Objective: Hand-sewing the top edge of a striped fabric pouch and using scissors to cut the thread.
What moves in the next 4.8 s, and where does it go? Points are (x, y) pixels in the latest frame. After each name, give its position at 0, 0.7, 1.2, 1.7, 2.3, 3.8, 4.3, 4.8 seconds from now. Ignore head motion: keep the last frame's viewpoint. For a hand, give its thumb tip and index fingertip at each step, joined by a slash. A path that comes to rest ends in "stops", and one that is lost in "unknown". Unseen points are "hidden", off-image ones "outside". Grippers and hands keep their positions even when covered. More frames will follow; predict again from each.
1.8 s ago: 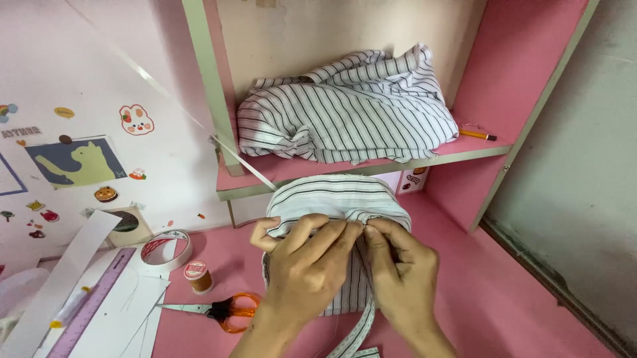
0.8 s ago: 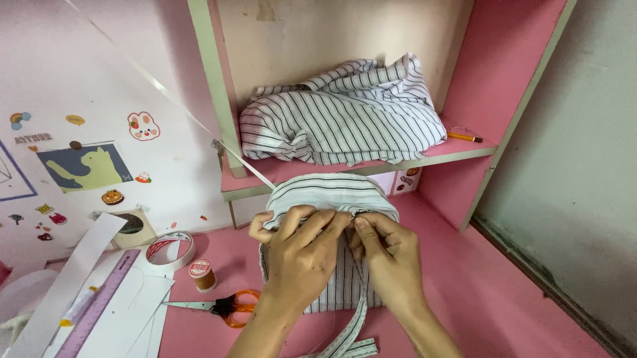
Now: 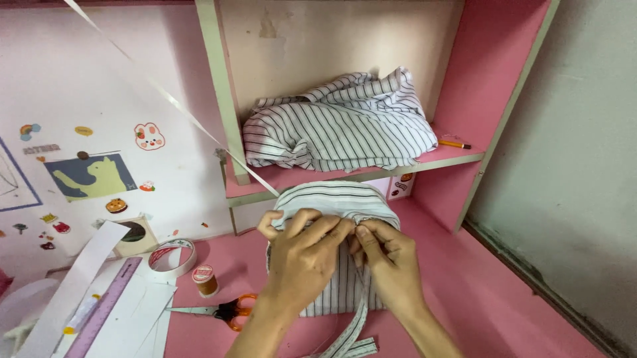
striped fabric pouch: (336, 249) (336, 250) (337, 253) (326, 255) (332, 254) (334, 257) (331, 261) (341, 274)
sewing needle with white thread: (356, 224) (356, 226) (354, 208) (363, 170) (365, 185) (354, 211) (511, 68) outside
left hand: (332, 225)/(349, 226) (334, 228)/(353, 224) (339, 225)/(347, 223) (333, 221)/(339, 225) (331, 229)/(340, 230) (335, 230)/(342, 236) (337, 228)/(342, 231) (346, 237)/(350, 229)
right hand: (357, 228)/(349, 242) (357, 230)/(352, 246) (350, 208)/(352, 219) (367, 165)/(357, 184) (365, 192)/(360, 194) (356, 213)/(358, 225) (510, 71)/(518, 71) outside

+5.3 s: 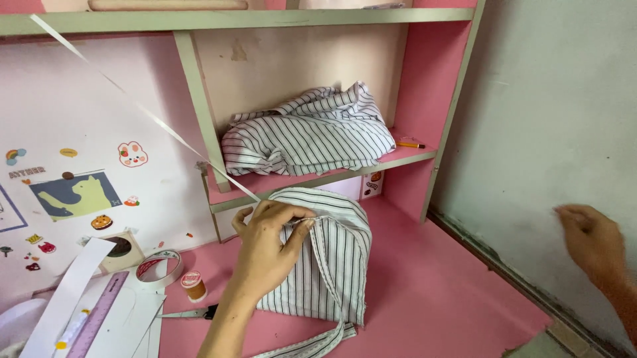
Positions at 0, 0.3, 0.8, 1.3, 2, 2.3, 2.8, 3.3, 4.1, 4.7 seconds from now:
striped fabric pouch: (313, 257) (315, 255) (308, 251) (304, 249) (308, 249) (307, 248) (306, 248) (301, 250) (303, 246) (300, 244)
sewing needle with white thread: (555, 210) (481, 210) (313, 211) (310, 210) (312, 208) (313, 207) (312, 209) (324, 231) (311, 220) (310, 216)
left hand: (313, 223)/(318, 219) (315, 223)/(315, 217) (306, 219)/(309, 215) (303, 227)/(302, 213) (318, 223)/(305, 224) (313, 217)/(307, 218) (312, 217)/(290, 211) (308, 218)/(302, 215) stops
right hand: (560, 211)/(559, 212) (461, 210)/(447, 199) (322, 212)/(314, 210) (321, 209)/(311, 209) (322, 212)/(316, 207) (320, 209)/(316, 204) (320, 212)/(314, 206) (334, 232)/(327, 228) (320, 228)/(311, 226) (318, 223)/(307, 222)

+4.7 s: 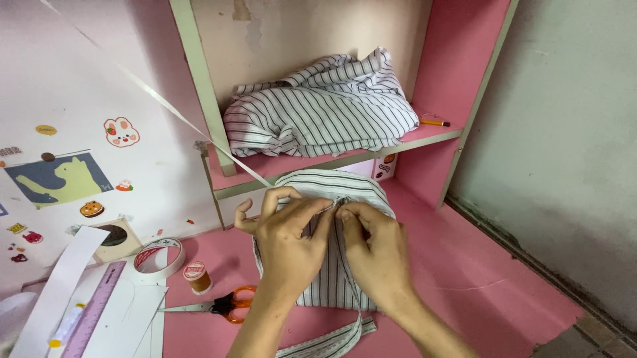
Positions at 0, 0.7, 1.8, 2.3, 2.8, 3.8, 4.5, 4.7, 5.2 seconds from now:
sewing needle with white thread: (338, 207) (338, 204) (337, 213) (340, 210) (333, 193) (454, 120) (497, 236) (512, 241) hidden
left hand: (333, 206)/(333, 207) (326, 205)/(335, 207) (320, 205)/(331, 206) (315, 211)/(334, 210) (325, 205)/(328, 202) (322, 208)/(329, 203) (329, 206)/(332, 206) stops
right hand: (349, 215)/(334, 214) (350, 213)/(341, 204) (343, 222)/(328, 230) (345, 217)/(328, 228) (332, 190)/(329, 197) (454, 104)/(453, 119) (505, 248)/(492, 235) (519, 250)/(511, 240) (528, 232)/(533, 229)

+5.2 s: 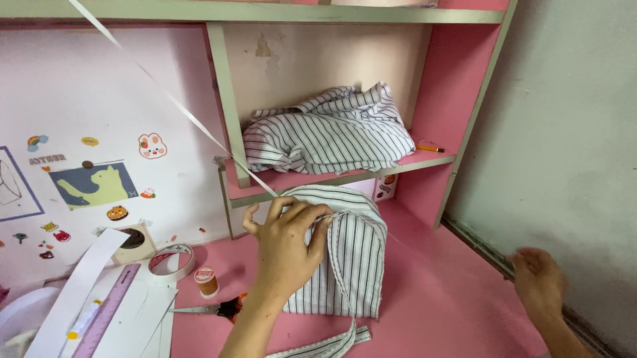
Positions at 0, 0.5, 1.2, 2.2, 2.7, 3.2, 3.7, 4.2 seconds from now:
orange-handled scissors: (224, 309) (224, 309) (224, 309) (224, 312) (218, 312) outside (406, 282) (413, 231)
left hand: (328, 216)/(330, 216) (329, 221)/(328, 215) (329, 221)/(331, 215) (229, 308)/(245, 278) (229, 322)/(222, 319) outside (292, 259)/(291, 252) (336, 229)/(336, 230)
right hand: (513, 254)/(518, 252) (371, 210)/(365, 199) (359, 220)/(354, 217) (395, 274)/(410, 237) (390, 282)/(404, 274) outside/(261, 332) (428, 300)/(416, 275) (433, 231)/(429, 222)

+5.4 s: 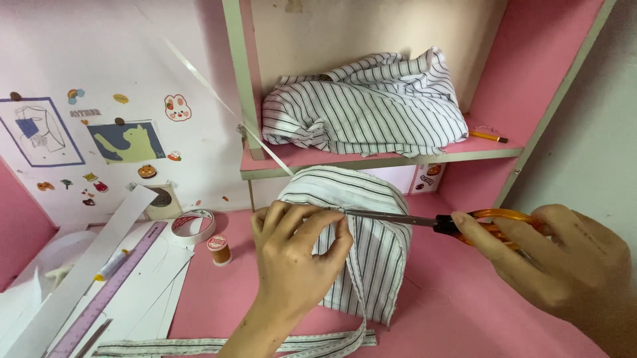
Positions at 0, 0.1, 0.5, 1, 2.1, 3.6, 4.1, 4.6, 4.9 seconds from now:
orange-handled scissors: (443, 225) (441, 224) (434, 226) (435, 236) outside outside stops
sewing needle with white thread: hidden hidden hidden hidden hidden (574, 68) (518, 40) (360, 196) (358, 191)
left hand: (338, 216)/(341, 221) (339, 216)/(341, 219) (339, 217)/(340, 218) (339, 219)/(342, 221) (199, 263)/(186, 283) (337, 213)/(341, 203) (331, 218)/(336, 207) (336, 218)/(333, 203) (336, 214)/(331, 203)
right hand: (502, 218)/(460, 216) (502, 224)/(461, 215) (484, 226)/(456, 217) (496, 231)/(459, 222) outside/(439, 340) (560, 72)/(560, 87) (527, 49)/(566, 45) (368, 213)/(362, 201) (375, 199)/(362, 195)

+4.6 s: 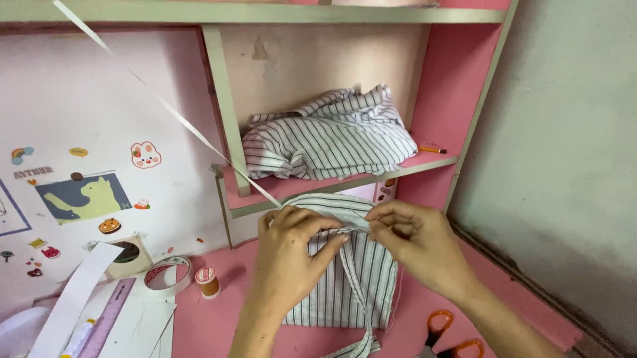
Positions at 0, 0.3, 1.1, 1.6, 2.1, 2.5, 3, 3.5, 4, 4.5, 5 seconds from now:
sewing needle with white thread: (362, 217) (361, 213) (358, 248) (348, 241) (347, 242) (343, 236) (347, 234) (350, 232) (352, 236) (348, 238) (347, 231)
left hand: (347, 239)/(341, 226) (345, 236)/(339, 227) (341, 237)/(342, 231) (341, 238)/(342, 232) (337, 238)/(341, 234) (329, 235)/(336, 237) (319, 244)/(337, 242) (323, 234)/(338, 243) (326, 239)/(344, 242) (326, 233)/(344, 233) (333, 232)/(341, 232)
right hand: (372, 230)/(364, 221) (377, 218)/(364, 216) (363, 264)/(360, 248) (355, 259)/(346, 249) (355, 258)/(342, 250) (351, 243)/(337, 249) (352, 237)/(346, 256) (355, 238)/(344, 247) (353, 243)/(352, 257) (350, 242)/(341, 249) (349, 235)/(341, 242)

